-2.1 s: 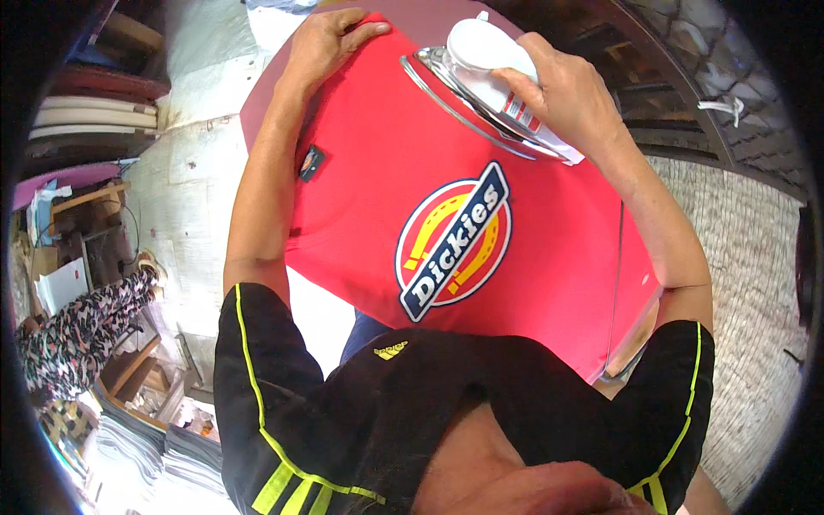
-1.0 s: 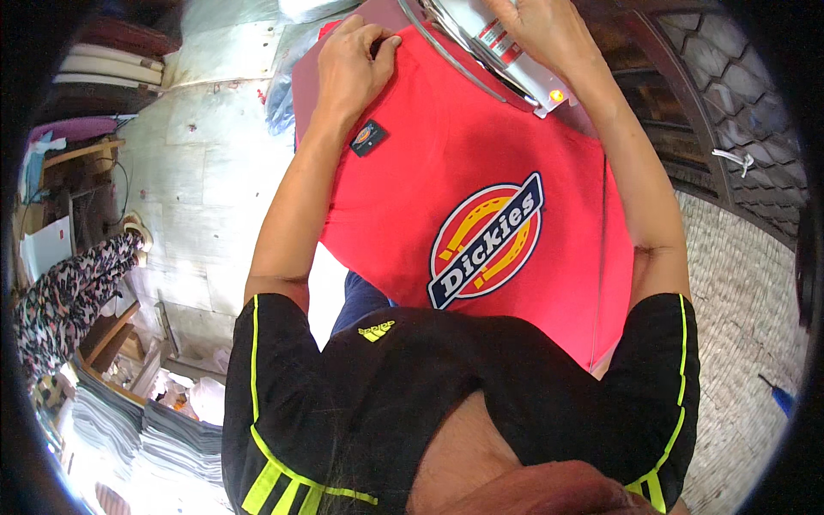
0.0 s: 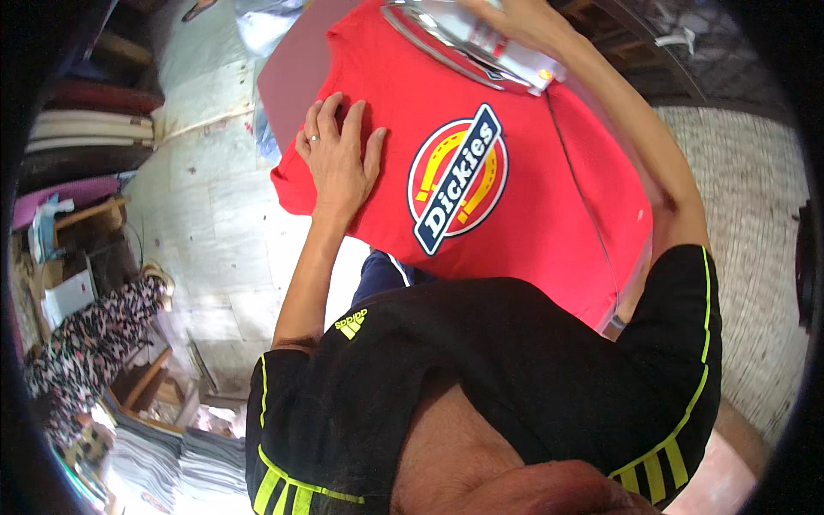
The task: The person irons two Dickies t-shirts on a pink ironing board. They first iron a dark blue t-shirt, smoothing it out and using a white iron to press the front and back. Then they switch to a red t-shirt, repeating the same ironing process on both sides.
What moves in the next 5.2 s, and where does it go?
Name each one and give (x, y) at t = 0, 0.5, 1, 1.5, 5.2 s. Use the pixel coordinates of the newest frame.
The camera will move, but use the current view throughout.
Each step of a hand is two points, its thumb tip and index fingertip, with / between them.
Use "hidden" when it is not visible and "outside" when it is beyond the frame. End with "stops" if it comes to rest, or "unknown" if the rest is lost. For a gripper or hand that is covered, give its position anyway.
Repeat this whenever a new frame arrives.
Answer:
red Dickies sleeveless t-shirt: (466, 183) (466, 183) (466, 183) (466, 183) (620, 1)
white clothes iron: (476, 41) (707, 269) (563, 223) (605, 235) (646, 301)
left hand: (391, 131)/(374, 102) (567, 285)/(594, 254) (486, 325)/(488, 328) (478, 304)/(488, 295) unknown
right hand: (474, 3)/outside (739, 230)/(738, 218) (579, 219)/(584, 211) (622, 218)/(628, 211) (765, 351)/(766, 333)

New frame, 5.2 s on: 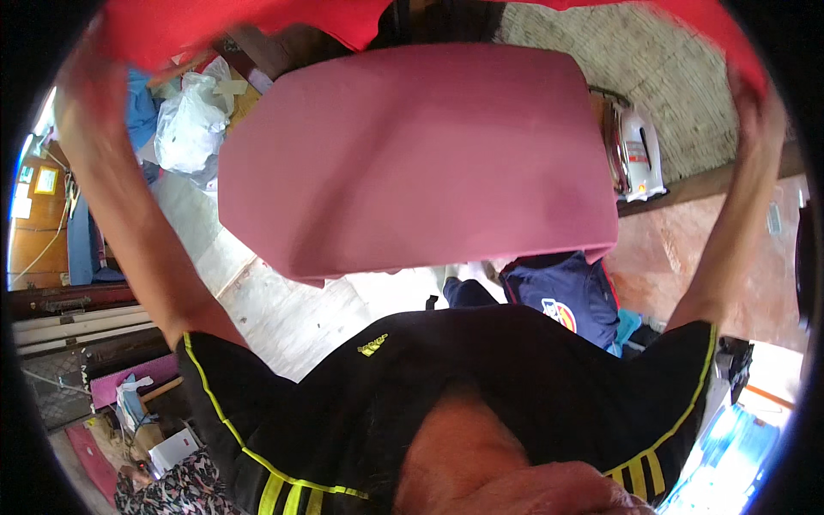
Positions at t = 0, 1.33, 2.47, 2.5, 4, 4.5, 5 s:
red Dickies sleeveless t-shirt: (296, 15) (451, 167) (452, 171) (451, 174) (456, 191) stops
white clothes iron: (636, 152) (636, 152) (636, 152) (636, 152) (636, 152) (641, 160) (641, 170)

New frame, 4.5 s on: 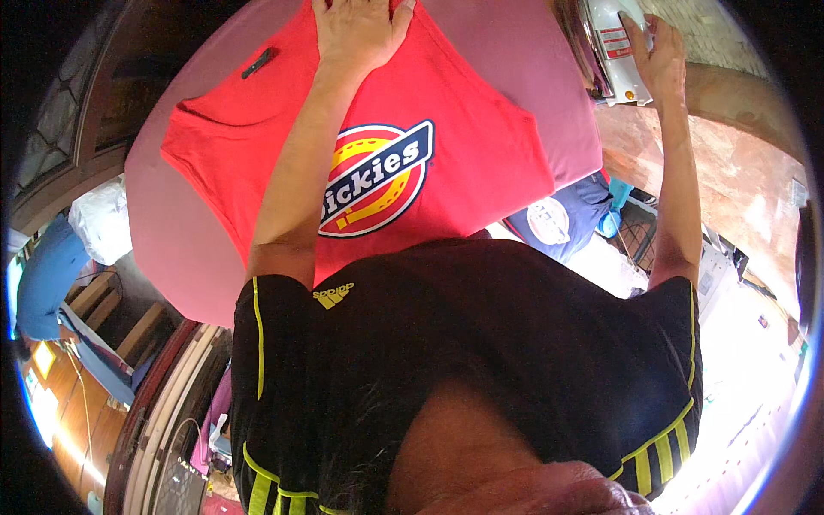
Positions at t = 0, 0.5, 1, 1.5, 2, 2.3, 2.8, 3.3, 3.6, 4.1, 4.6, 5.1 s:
red Dickies sleeveless t-shirt: (372, 187) (372, 187) (372, 187) (372, 187) (372, 187) (372, 187) (362, 186) (355, 187) (343, 197) (347, 196) (325, 217) (325, 217)
white clothes iron: (615, 46) (630, 92) (503, 123) (421, 10) (442, 8) (424, 12) (381, 50) (290, 115) (273, 125) (232, 121) (227, 105) (219, 118)
left hand: (406, 2)/outside outside outside outside outside outside (192, 91)/(184, 98) (190, 85)/(179, 95) (187, 93)/(181, 96) (182, 88)/(180, 87) (176, 112)/(176, 114) (177, 108)/(179, 108)
right hand: (629, 21)/(646, 15) (644, 52)/(646, 52) (520, 111)/(547, 112) outside outside outside (396, 30)/outside (282, 97)/(285, 59) (267, 112)/(271, 70) (198, 107)/(213, 67) (181, 84)/(213, 52) (178, 107)/(207, 80)

